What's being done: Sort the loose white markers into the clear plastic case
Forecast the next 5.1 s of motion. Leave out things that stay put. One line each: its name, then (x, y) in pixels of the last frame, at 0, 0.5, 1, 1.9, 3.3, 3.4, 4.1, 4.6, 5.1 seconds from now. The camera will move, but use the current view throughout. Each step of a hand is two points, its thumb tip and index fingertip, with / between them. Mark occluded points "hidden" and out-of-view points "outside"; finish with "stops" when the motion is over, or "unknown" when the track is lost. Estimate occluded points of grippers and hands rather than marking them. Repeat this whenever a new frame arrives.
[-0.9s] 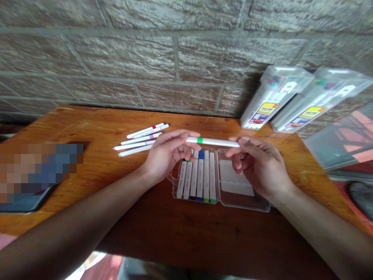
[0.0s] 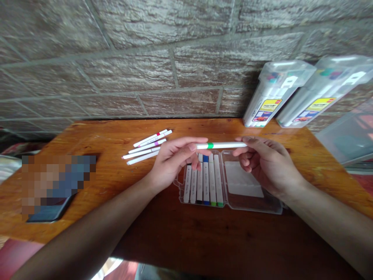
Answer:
white marker with green band: (220, 145) (219, 147) (220, 151) (225, 167) (222, 162) (221, 161) (216, 155) (214, 154) (214, 152)
left hand: (198, 145)/(207, 139) (202, 147)/(206, 142) (208, 151)/(207, 148) (215, 169)/(213, 168) (215, 160)/(211, 158) (214, 158)/(210, 155) (203, 148)/(204, 149) (201, 145)/(202, 147) (197, 147)/(201, 145)
right hand: (239, 137)/(237, 140) (237, 139)/(240, 147) (227, 152)/(229, 152) (218, 171)/(222, 171) (221, 166)/(220, 164) (221, 165)/(220, 161) (227, 159)/(221, 155) (235, 155)/(226, 151) (235, 157)/(228, 152)

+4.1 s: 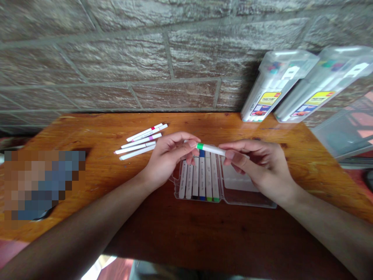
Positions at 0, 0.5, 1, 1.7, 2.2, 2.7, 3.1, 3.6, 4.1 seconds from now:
white marker with green band: (212, 149) (210, 148) (210, 146) (211, 146) (212, 145) (213, 144) (214, 144) stops
left hand: (200, 142)/(201, 143) (197, 139)/(198, 141) (193, 141)/(197, 139) (193, 142)/(197, 139) (194, 138)/(197, 141) stops
right hand: (224, 153)/(218, 149) (232, 150)/(223, 146) (232, 151)/(226, 146) (230, 150)/(226, 147) (233, 142)/(229, 145) (237, 139)/(231, 141) (241, 138)/(236, 141) (239, 134)/(236, 137) (236, 131)/(236, 145)

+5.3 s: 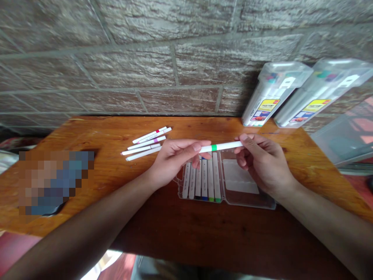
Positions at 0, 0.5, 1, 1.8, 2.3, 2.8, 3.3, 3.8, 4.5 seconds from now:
white marker with green band: (221, 146) (221, 147) (222, 155) (224, 166) (222, 166) (222, 163) (215, 155) (211, 148) (210, 145)
left hand: (201, 147)/(210, 142) (205, 151)/(210, 143) (209, 155)/(210, 149) (213, 166)/(215, 165) (212, 166)/(215, 164) (212, 162)/(213, 160) (205, 148)/(207, 152) (196, 140)/(201, 142) (194, 138)/(200, 140)
right hand: (239, 134)/(238, 144) (239, 133)/(238, 146) (220, 157)/(222, 154) (214, 168)/(216, 170) (215, 167)/(215, 168) (215, 166)/(213, 164) (220, 158)/(215, 155) (227, 150)/(221, 145) (232, 143)/(222, 142)

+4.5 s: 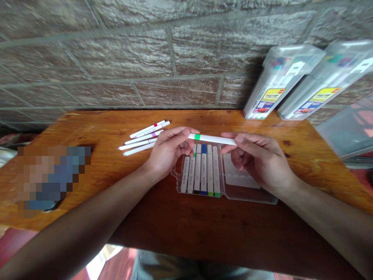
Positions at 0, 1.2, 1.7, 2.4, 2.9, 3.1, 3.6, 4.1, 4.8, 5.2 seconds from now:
white marker with green band: (210, 138) (212, 137) (211, 137) (213, 138) (215, 138) (215, 138) (217, 139) (216, 145) (224, 159) (224, 161)
left hand: (193, 131)/(200, 133) (191, 130)/(198, 131) (190, 131)/(198, 132) (195, 129)/(199, 132) (192, 134)/(203, 131) (192, 135)/(203, 131) (197, 134)/(204, 132) (204, 142)/(204, 142) (212, 160)/(214, 157) (212, 165)/(219, 161)
right hand: (234, 136)/(223, 135) (234, 133)/(225, 134) (234, 133)/(226, 135) (233, 134)/(226, 138) (236, 129)/(228, 135) (236, 129)/(228, 135) (236, 129)/(228, 136) (226, 141)/(227, 149) (215, 161)/(220, 161) (211, 164)/(221, 164)

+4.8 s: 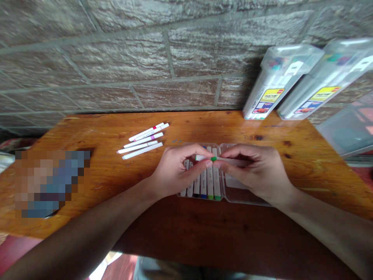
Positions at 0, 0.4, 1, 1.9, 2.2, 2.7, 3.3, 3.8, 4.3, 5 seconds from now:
white marker with green band: (224, 161) (223, 163) (221, 159) (212, 146) (212, 144) (212, 143) (212, 141) (214, 139) (210, 137) (217, 137)
left hand: (212, 163)/(214, 159) (212, 167)/(219, 163) (213, 160)/(215, 156) (204, 144)/(204, 142) (203, 142)/(202, 140) (200, 141)/(201, 139) (198, 136)/(202, 137) (193, 134)/(200, 135) (194, 131)/(196, 131) (203, 142)/(205, 134)
right hand: (214, 164)/(220, 164) (211, 167)/(221, 166) (214, 163)/(219, 160) (228, 141)/(224, 143) (233, 137)/(226, 141) (237, 136)/(228, 135) (240, 132)/(231, 134) (243, 131)/(234, 134) (239, 134)/(235, 134) (239, 133)/(237, 129)

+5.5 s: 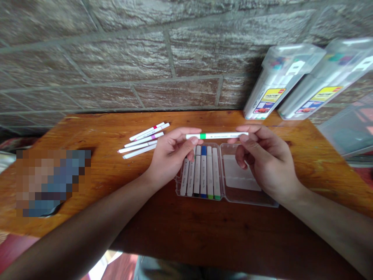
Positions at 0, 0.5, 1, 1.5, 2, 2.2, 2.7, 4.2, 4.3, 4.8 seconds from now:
white marker with green band: (217, 135) (214, 136) (218, 136) (222, 137) (223, 138) (221, 140) (222, 139) (221, 149) (222, 153) (225, 162)
left hand: (200, 139)/(202, 132) (197, 137)/(198, 131) (196, 134)/(206, 132) (202, 146)/(214, 130) (200, 142)/(213, 133) (199, 139)/(212, 136) (208, 150)/(212, 135) (213, 154)/(209, 146) (213, 155)/(212, 149) (214, 161)/(217, 163)
right hand: (238, 134)/(238, 131) (238, 138)/(236, 133) (241, 132)/(240, 128) (242, 131)/(239, 129) (243, 131)/(240, 130) (242, 131)/(240, 130) (241, 130)/(240, 130) (221, 150)/(224, 148) (218, 155)/(222, 153) (214, 165)/(220, 166)

